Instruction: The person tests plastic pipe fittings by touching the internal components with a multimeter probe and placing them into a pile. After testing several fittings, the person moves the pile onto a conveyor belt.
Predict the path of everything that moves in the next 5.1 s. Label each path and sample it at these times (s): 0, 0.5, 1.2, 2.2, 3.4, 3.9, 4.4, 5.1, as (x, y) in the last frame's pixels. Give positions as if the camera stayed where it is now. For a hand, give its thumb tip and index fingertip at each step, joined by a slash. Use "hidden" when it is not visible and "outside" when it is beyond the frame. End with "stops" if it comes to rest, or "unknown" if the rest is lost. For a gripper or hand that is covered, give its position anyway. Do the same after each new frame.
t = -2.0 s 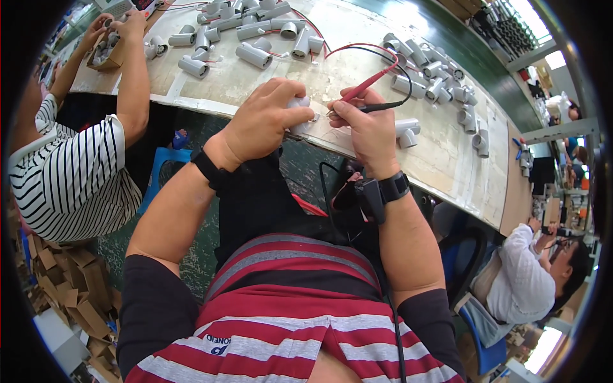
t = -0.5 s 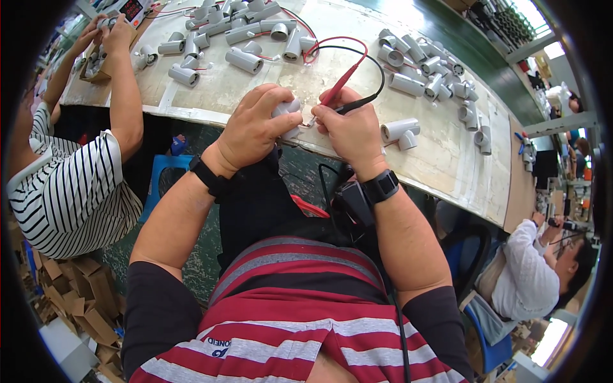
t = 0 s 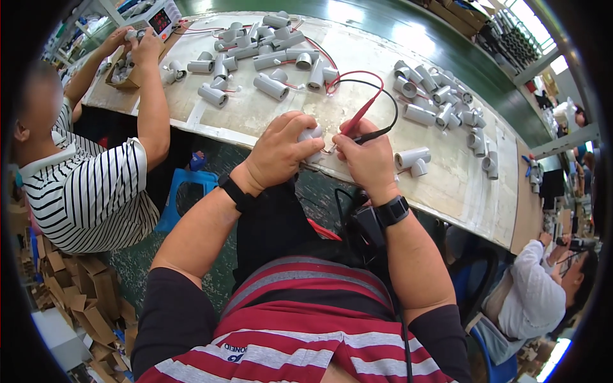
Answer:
red and black test probes: (356, 130) (353, 129) (441, 105) (432, 67) (392, 130) (378, 119) (356, 112) (354, 108)
grey plastic pipe fitting: (310, 142) (295, 119) (273, 88) (269, 84) stops
grey plastic pipe fitting: (413, 159) (413, 159) (413, 159) hidden (339, 143) (332, 147) (327, 148) (325, 138)
right hand: (337, 137)/(342, 132) (337, 135)/(342, 129) (424, 107)/(427, 104) (422, 79)/(424, 74) (371, 129)/(374, 122) (359, 124)/(361, 117) (339, 120)/(343, 114) (338, 119)/(342, 114)

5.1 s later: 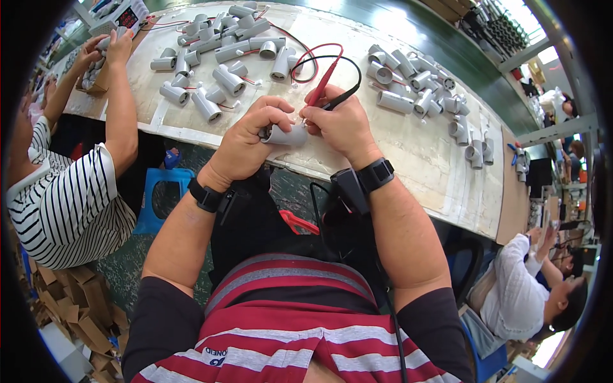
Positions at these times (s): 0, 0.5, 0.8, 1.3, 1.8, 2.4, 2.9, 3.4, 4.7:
red and black test probes: (320, 98) (319, 97) (325, 97) (326, 96) (323, 94) (305, 90) (340, 56) (350, 28) (343, 118)
grey plastic pipe fitting: (285, 134) (282, 127) (282, 122) (275, 112) (279, 122) (276, 109) (249, 87) stops
grey plastic pipe fitting: (396, 101) (396, 101) (396, 101) (396, 101) (396, 101) (396, 101) (396, 101) hidden (297, 118)
left hand: (281, 146)/(287, 131) (287, 141)/(278, 115) (286, 134)/(282, 100) (289, 126)/(275, 84) (291, 138)/(283, 100) (275, 133)/(281, 113) (316, 120)/(322, 100) (404, 106)/(399, 97) (296, 128)/(297, 97)
right hand: (303, 111)/(307, 105) (299, 112)/(303, 105) (306, 110)/(310, 103) (306, 106)/(309, 100) (308, 110)/(310, 108) (301, 103)/(297, 99) (350, 76)/(347, 72) (377, 56)/(372, 54) (315, 123)/(323, 117)

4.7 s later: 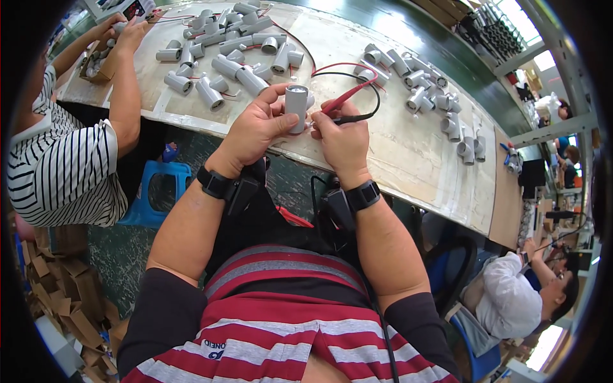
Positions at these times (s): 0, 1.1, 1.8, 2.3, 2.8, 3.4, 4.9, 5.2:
red and black test probes: (340, 110) (322, 100) (324, 98) (329, 101) (353, 105) (402, 45) (366, 106) (357, 107)
grey plastic pipe fitting: (296, 107) (288, 102) (289, 105) (287, 100) (286, 90) (270, 76) stops
grey plastic pipe fitting: (372, 74) (372, 74) (372, 74) (372, 74) (372, 74) (388, 61) (327, 130) (319, 122)
left hand: (295, 116)/(297, 88) (282, 114)/(286, 83) (282, 111)/(287, 84) (288, 107)/(289, 89) (287, 93)/(270, 72) (370, 72)/(379, 68) (339, 106)/(329, 120) (317, 127)/(312, 98)
right hand: (313, 113)/(321, 109) (310, 107)/(313, 104) (311, 105)/(312, 103) (314, 107)/(318, 106) (328, 108)/(328, 109) (403, 65)/(404, 59) (347, 110)/(351, 106) (345, 109)/(346, 109)

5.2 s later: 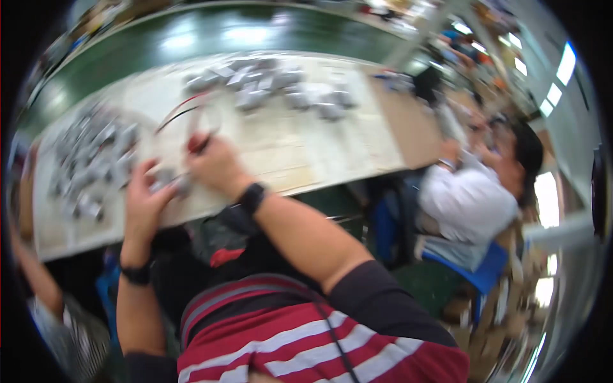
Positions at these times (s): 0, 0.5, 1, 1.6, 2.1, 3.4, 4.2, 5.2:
red and black test probes: (198, 143) (193, 143) (200, 141) (209, 138) (197, 125) (218, 95) (199, 146) (197, 147)
grey plastic pipe fitting: (170, 182) (166, 175) (168, 174) (164, 172) (152, 171) (109, 167) stops
grey plastic pipe fitting: (199, 81) (199, 81) (199, 81) (199, 81) (199, 81) (175, 168) (171, 189) (169, 191)
left hand: (172, 186)/(159, 162) (164, 181)/(150, 154) (167, 180)/(152, 156) (182, 175)/(157, 152) (172, 174)/(151, 149) (180, 147)/(181, 154) (158, 166)/(170, 177) (158, 168)/(169, 176)

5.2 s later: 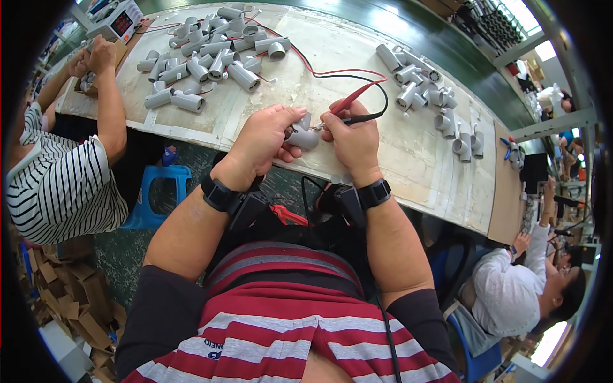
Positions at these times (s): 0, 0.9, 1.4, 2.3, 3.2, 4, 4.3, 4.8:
red and black test probes: (346, 111) (347, 112) (352, 115) (354, 104) (341, 103) (345, 108) (338, 103) (339, 100)
grey plastic pipe fitting: (301, 135) (308, 119) (296, 121) (294, 121) (294, 121) stops
left hand: (301, 107)/(305, 120) (311, 135)/(307, 108) (307, 132)/(297, 111) (307, 133)/(297, 112) (290, 131)/(285, 112) (302, 122)/(291, 106) (295, 115)/(287, 106) (297, 125)/(289, 104)
right hand: (324, 114)/(330, 109) (325, 117)/(330, 110) (331, 115)/(336, 110) (334, 105)/(337, 104) (326, 108)/(330, 107) (325, 113)/(331, 111) (320, 108)/(325, 106) (322, 106)/(326, 104)

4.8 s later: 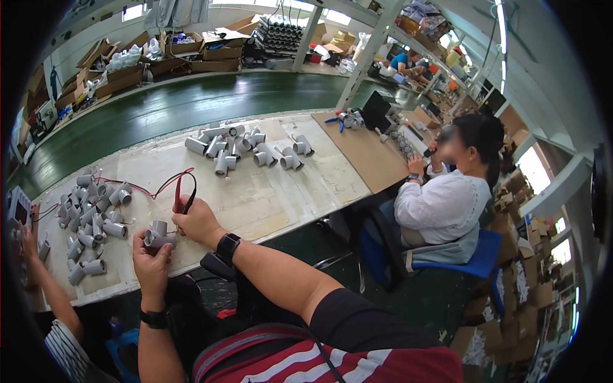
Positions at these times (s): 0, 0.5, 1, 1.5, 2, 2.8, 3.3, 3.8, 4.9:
red and black test probes: (182, 204) (183, 204) (181, 203) (182, 204) (183, 203) (193, 205) (192, 198) (186, 202) (192, 223)
grey plastic pipe fitting: (159, 237) (159, 236) (157, 235) (159, 236) (159, 234) (73, 248) (45, 251) stops
left hand: (166, 241)/(153, 230) (165, 242)/(153, 231) (164, 241)/(152, 230) (165, 241)/(152, 229) (166, 240)/(153, 229) (75, 231)/(70, 229) (82, 192)/(68, 189) (213, 183)/(222, 161) (160, 158)/(158, 134)
right hand: (174, 216)/(176, 213) (175, 215)/(176, 213) (174, 215)/(176, 212) (175, 215)/(176, 212) (176, 213)/(178, 211) (185, 215)/(186, 214) (180, 213)/(182, 208) (176, 215)/(178, 211) (181, 235)/(182, 232)

